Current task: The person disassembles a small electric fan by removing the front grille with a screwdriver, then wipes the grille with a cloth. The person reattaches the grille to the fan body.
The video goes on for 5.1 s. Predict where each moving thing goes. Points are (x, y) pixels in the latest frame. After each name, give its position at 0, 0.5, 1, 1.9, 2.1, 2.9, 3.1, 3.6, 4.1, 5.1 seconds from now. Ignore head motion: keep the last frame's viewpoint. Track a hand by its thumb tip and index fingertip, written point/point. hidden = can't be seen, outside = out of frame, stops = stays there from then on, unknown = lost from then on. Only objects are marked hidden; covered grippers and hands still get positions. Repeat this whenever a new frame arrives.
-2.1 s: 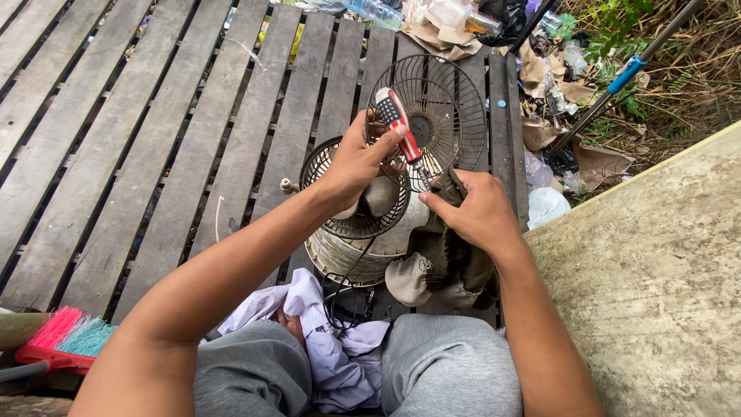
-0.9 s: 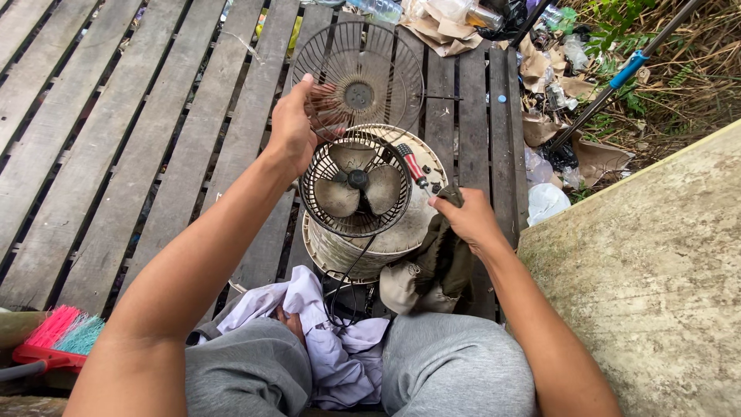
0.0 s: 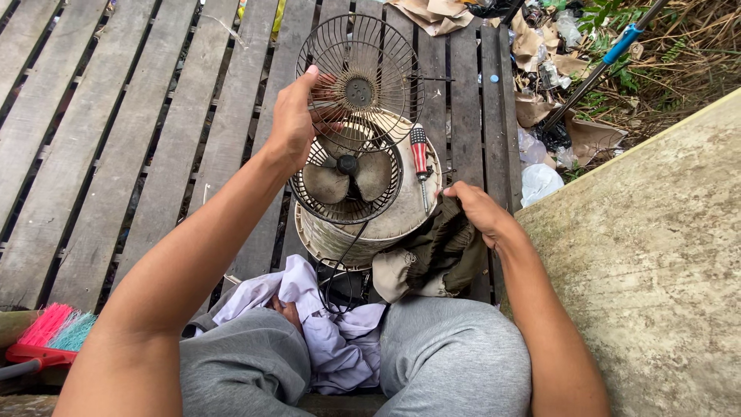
black wire fan grille: (359, 87) (378, 88) (447, 90) (403, 119) (399, 119) (454, 87) (476, 76) (495, 103) (488, 101) (503, 127)
olive green cloth: (434, 253) (457, 243) (558, 192) (451, 219) (447, 217) (468, 194) (496, 194) (485, 201) (486, 197) (497, 202)
left hand: (310, 69)/(331, 82) (338, 73)/(354, 81) (417, 58)/(418, 50) (366, 85)/(368, 89) (363, 84)/(369, 88) (419, 58)/(421, 44) (438, 63)/(435, 48) (464, 99)/(464, 72) (454, 95)/(455, 77) (475, 105)/(476, 92)
right hand: (447, 187)/(437, 199) (496, 207)/(497, 193) (657, 136)/(636, 135) (422, 129)/(418, 113) (431, 115)/(433, 98) (513, 115)/(524, 90) (553, 122)/(581, 99) (522, 161)/(523, 116) (538, 161)/(549, 122) (532, 162)/(524, 119)

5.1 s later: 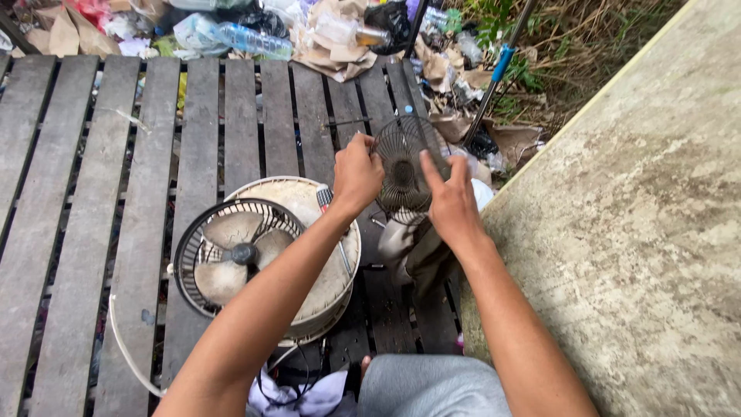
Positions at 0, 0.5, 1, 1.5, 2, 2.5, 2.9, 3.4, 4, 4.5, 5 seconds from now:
black wire fan grille: (405, 170) (392, 143) (378, 152) (395, 129) (391, 138) (397, 157) (394, 160) (393, 168) (391, 175) (386, 187) (403, 150)
olive green cloth: (419, 246) (419, 212) (402, 203) (411, 210) (442, 228) (406, 230) (415, 237) (402, 239) (412, 241) (416, 240) (411, 235)
left hand: (371, 156)/(370, 142) (375, 109)/(379, 96) (371, 117)/(373, 109) (371, 121)/(356, 102) (362, 123)/(360, 107) (372, 131)/(370, 114) (364, 134)/(366, 120) (364, 140)/(368, 128) (369, 145)/(373, 134) (371, 149)/(388, 137) (397, 143)/(367, 111)
right hand: (443, 197)/(422, 159) (430, 151)/(411, 118) (416, 147)/(397, 125) (432, 134)/(435, 117) (449, 154)/(471, 136) (432, 175)/(420, 149) (426, 182)/(415, 156) (419, 182)/(398, 155) (415, 182)/(392, 160) (427, 178)/(411, 146) (439, 170)/(449, 137)

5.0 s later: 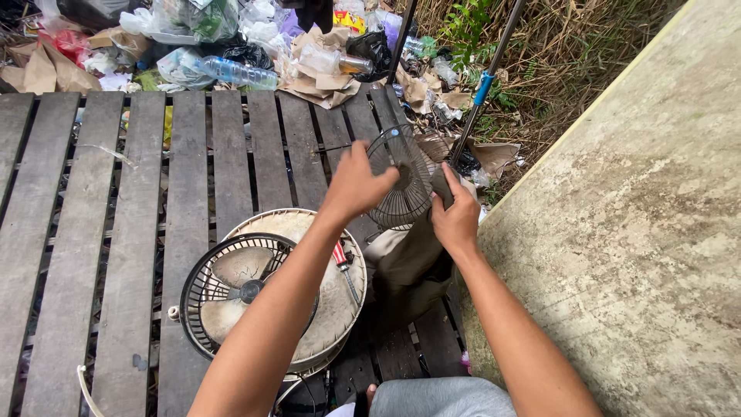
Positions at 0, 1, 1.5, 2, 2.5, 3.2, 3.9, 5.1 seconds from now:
black wire fan grille: (399, 177) (396, 188) (397, 180) (392, 177) (389, 167) (394, 176) (387, 202) (379, 194)
olive green cloth: (411, 261) (409, 261) (414, 265) (400, 265) (395, 261) (395, 270) (405, 263) (400, 272)
left hand: (394, 170)/(362, 139) (366, 173)/(369, 162) (370, 171)/(373, 150) (362, 166)/(365, 144) (358, 159)/(363, 133) (367, 165)/(372, 143) (371, 180)/(375, 172) (350, 169)/(360, 159)
right hand: (436, 194)/(444, 162) (420, 204)/(422, 170) (416, 207)/(413, 179) (405, 221)/(391, 205) (407, 212)/(395, 189) (418, 211)/(409, 185) (427, 208)/(409, 187) (405, 217)/(390, 204)

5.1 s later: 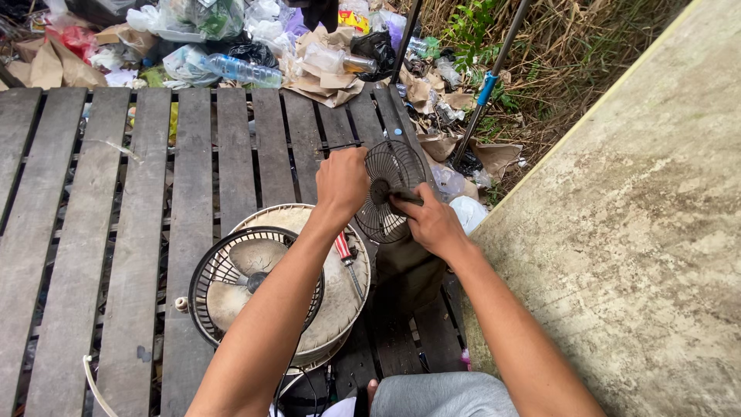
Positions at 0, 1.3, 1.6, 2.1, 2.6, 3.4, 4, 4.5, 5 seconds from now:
black wire fan grille: (386, 191) (391, 198) (389, 206) (389, 211) (392, 210) (385, 202) (392, 191) (390, 186) (406, 178)
left hand: (357, 167)/(367, 157) (367, 172)/(371, 167) (366, 175)/(369, 177) (369, 180)/(370, 180) (369, 178)/(375, 173) (361, 176)/(368, 169) (361, 168)/(371, 153) (361, 162)/(369, 151) (378, 169)/(381, 157)
right hand: (411, 215)/(395, 201) (418, 208)/(400, 179) (427, 205)/(410, 171) (427, 206)/(394, 186) (430, 209)/(403, 187) (426, 214)/(405, 199) (422, 215)/(406, 186) (404, 215)/(394, 189) (408, 191)/(406, 176)

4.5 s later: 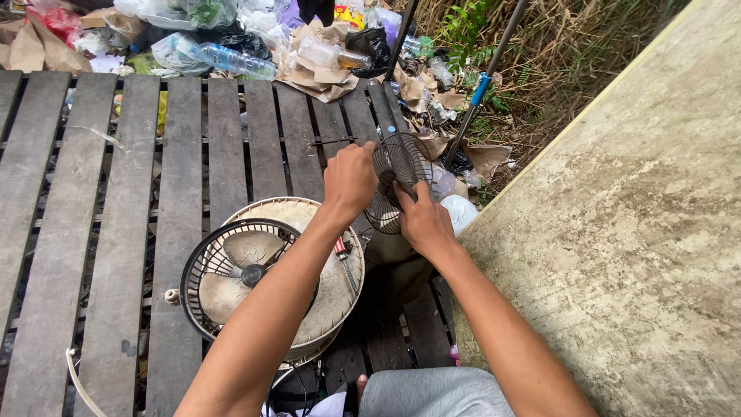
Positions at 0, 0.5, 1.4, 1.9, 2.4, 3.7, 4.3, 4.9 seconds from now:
black wire fan grille: (393, 183) (408, 176) (414, 178) (441, 149) (420, 132) (411, 184) (412, 182) (400, 178)
olive green cloth: (396, 266) (390, 268) (421, 242) (408, 247) (419, 241) (419, 242) (417, 250) (421, 258)
left hand: (365, 158)/(373, 147) (381, 166)/(385, 154) (390, 168)/(393, 162) (388, 163)/(387, 146) (389, 141)/(383, 134) (394, 165)/(393, 168) (395, 160)/(395, 167) (380, 153)/(379, 157)
right hand: (404, 212)/(395, 186) (409, 188)/(408, 174) (474, 179)/(466, 180) (484, 167)/(446, 166) (462, 173)/(463, 167) (445, 185)/(435, 158) (435, 190)/(431, 158) (433, 196)/(426, 167)

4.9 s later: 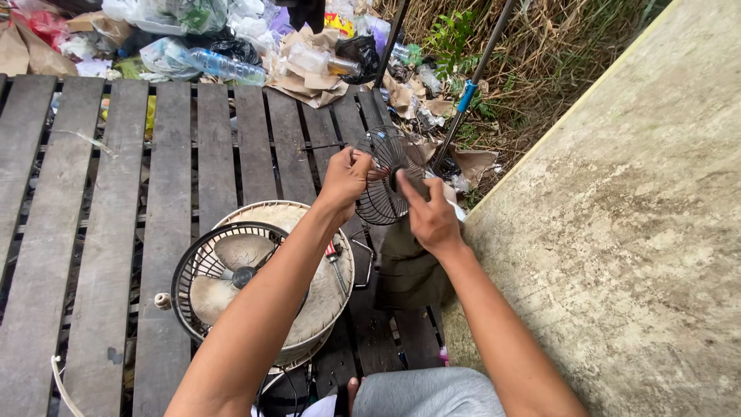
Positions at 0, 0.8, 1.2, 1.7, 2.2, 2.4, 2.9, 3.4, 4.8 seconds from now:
black wire fan grille: (390, 178) (389, 161) (392, 172) (410, 158) (419, 154) (433, 165) (395, 222) (368, 242) (350, 249)
olive green cloth: (411, 257) (397, 238) (398, 249) (413, 271) (427, 259) (423, 269) (433, 300) (403, 301) (395, 321)
left hand: (369, 155)/(369, 159) (370, 151)/(368, 151) (395, 178)/(390, 177) (375, 156)/(372, 154) (370, 150)/(373, 153) (391, 170)/(387, 154) (383, 234)/(351, 228) (385, 259)/(335, 239) (394, 302)/(376, 284)
right hand: (422, 196)/(415, 168) (419, 193)/(419, 169) (422, 192)/(411, 168) (444, 209)/(437, 192) (465, 190)/(461, 190) (487, 197)/(482, 196) (443, 229)/(442, 228) (404, 245)/(405, 245) (394, 262)/(392, 260)

